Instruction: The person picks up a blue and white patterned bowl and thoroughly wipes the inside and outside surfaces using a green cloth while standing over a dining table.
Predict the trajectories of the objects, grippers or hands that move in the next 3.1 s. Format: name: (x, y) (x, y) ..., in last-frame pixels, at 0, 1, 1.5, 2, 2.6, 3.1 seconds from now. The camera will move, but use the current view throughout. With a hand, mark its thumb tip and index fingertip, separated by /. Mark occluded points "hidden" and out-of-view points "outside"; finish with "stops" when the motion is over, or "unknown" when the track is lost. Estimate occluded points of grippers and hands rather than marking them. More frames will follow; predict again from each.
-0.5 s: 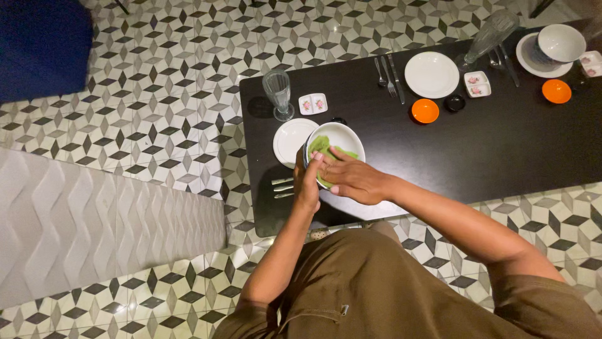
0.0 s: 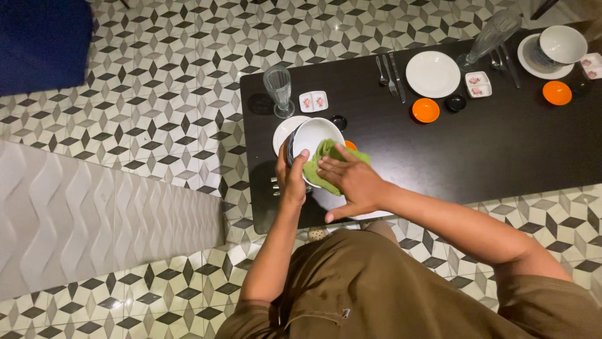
blue and white patterned bowl: (316, 151) (321, 157) (340, 169) (341, 151) (330, 152) (311, 157)
green cloth: (331, 165) (345, 151) (350, 121) (345, 122) (350, 152) (330, 141)
left hand: (303, 152)/(298, 134) (301, 162)/(302, 142) (321, 165)/(325, 146) (332, 158)/(323, 130) (333, 163)/(302, 145) (290, 152)/(290, 153)
right hand: (328, 219)/(323, 165) (342, 203)/(333, 154) (373, 142)/(354, 119) (346, 134)/(354, 130) (342, 147)/(340, 144) (329, 146)/(336, 143)

